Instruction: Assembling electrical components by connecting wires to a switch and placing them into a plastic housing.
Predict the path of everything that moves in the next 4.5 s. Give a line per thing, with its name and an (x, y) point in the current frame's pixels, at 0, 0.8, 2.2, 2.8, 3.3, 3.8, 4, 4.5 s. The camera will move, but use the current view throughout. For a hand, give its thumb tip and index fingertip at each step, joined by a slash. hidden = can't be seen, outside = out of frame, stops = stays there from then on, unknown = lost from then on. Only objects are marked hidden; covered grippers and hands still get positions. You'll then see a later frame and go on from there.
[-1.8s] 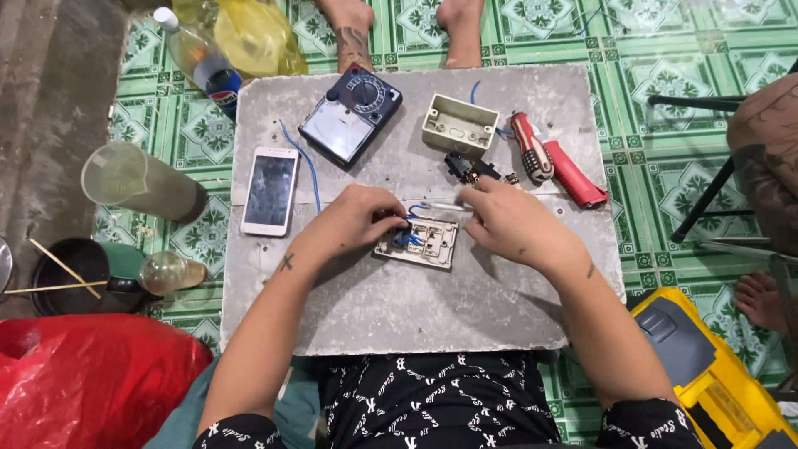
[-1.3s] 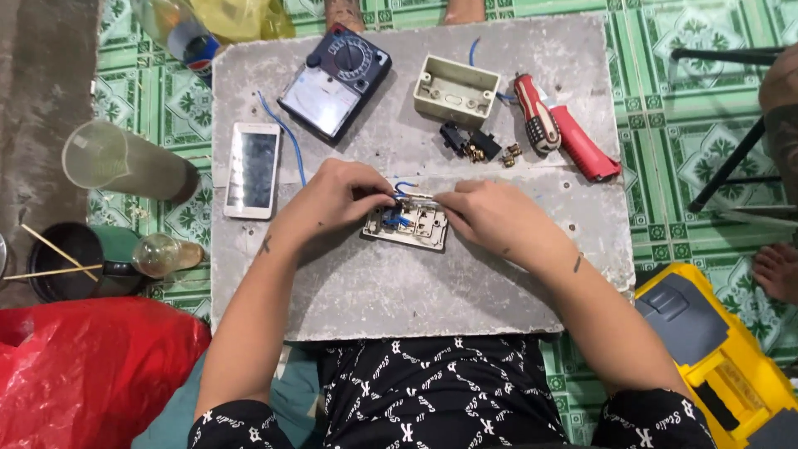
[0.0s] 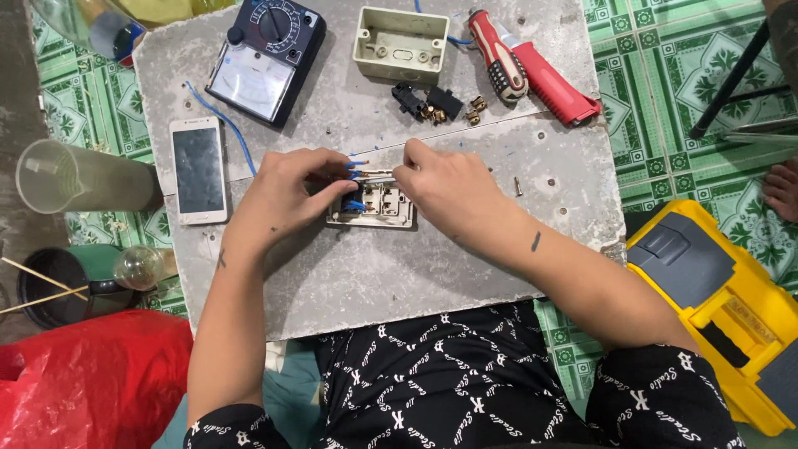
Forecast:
right hand: (402, 174)/(415, 179) (404, 175)/(410, 179) (409, 165)/(403, 169) (397, 179)/(395, 178) (399, 183)/(400, 179) (401, 180)/(405, 177) stops

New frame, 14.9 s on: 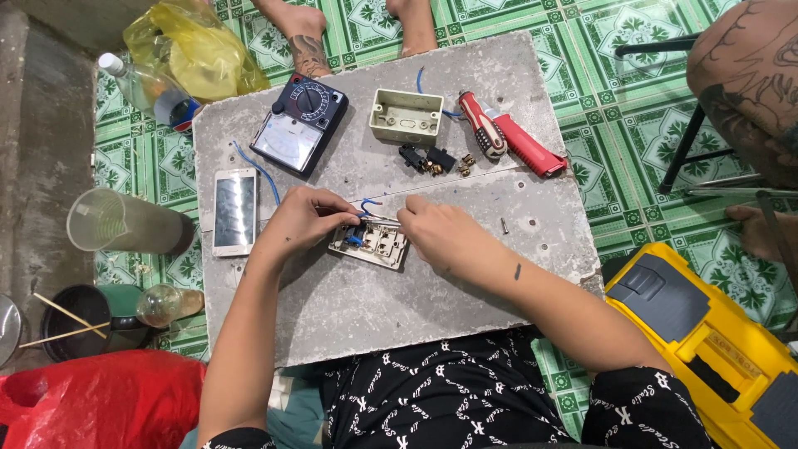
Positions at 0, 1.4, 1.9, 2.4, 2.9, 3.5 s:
right hand: (418, 232)/(413, 223) (415, 233)/(413, 228) (402, 242)/(411, 236) (405, 237)/(417, 243) stops

